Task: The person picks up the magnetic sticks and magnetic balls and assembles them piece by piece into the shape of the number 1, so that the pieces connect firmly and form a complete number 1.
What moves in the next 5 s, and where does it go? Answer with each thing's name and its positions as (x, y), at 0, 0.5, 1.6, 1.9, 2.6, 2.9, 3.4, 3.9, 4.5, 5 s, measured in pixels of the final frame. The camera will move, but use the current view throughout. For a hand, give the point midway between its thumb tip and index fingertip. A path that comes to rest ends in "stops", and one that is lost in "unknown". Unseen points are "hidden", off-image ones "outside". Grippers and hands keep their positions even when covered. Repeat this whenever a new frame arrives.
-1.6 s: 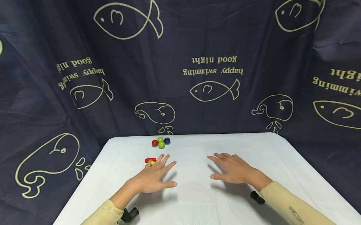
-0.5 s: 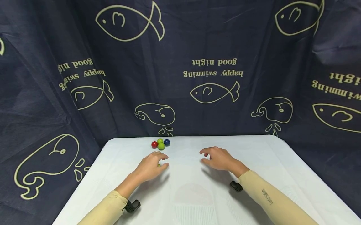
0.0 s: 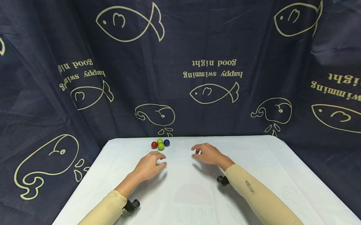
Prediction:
left hand: (166, 161) (163, 162) (154, 165) (155, 166) (147, 170) (146, 173) stops
right hand: (192, 154) (185, 151) (176, 146) (174, 145) (174, 145) (174, 145) (173, 144) (170, 144) (168, 143) (168, 142)

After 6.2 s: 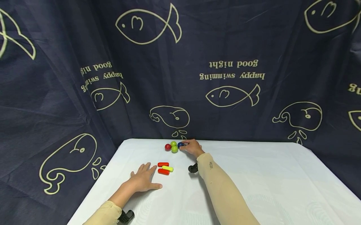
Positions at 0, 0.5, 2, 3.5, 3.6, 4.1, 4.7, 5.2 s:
dark blue magnetic ball: (180, 145) (182, 145) (198, 142) (215, 145) stops
right hand: (181, 146) (182, 145) (200, 143) (217, 145) stops

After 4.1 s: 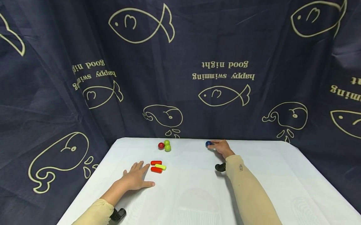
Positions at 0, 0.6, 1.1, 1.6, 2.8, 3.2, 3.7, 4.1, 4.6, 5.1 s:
red magnetic stick: (156, 170) (156, 170) (156, 170) (156, 170) (157, 171) (156, 171) (159, 172) (160, 173) (164, 171) (175, 169)

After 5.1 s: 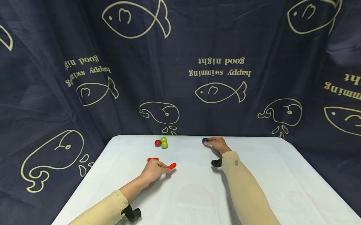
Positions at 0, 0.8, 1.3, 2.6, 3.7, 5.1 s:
red magnetic stick: (171, 166) (180, 166) (179, 167) (185, 166) (201, 156) (204, 150)
left hand: (170, 172) (179, 172) (178, 173) (184, 172) (201, 162) (204, 154)

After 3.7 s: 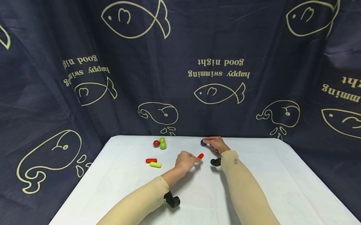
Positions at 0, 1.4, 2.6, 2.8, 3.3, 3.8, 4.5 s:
red magnetic stick: (200, 157) (203, 150) stops
left hand: (200, 162) (203, 155) (200, 153) (200, 155) (203, 155) stops

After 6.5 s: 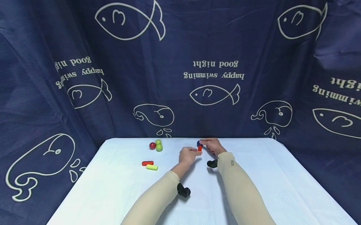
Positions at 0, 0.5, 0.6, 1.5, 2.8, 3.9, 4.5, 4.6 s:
left hand: (200, 153) (197, 153) (195, 153) (181, 151) (161, 145) stops

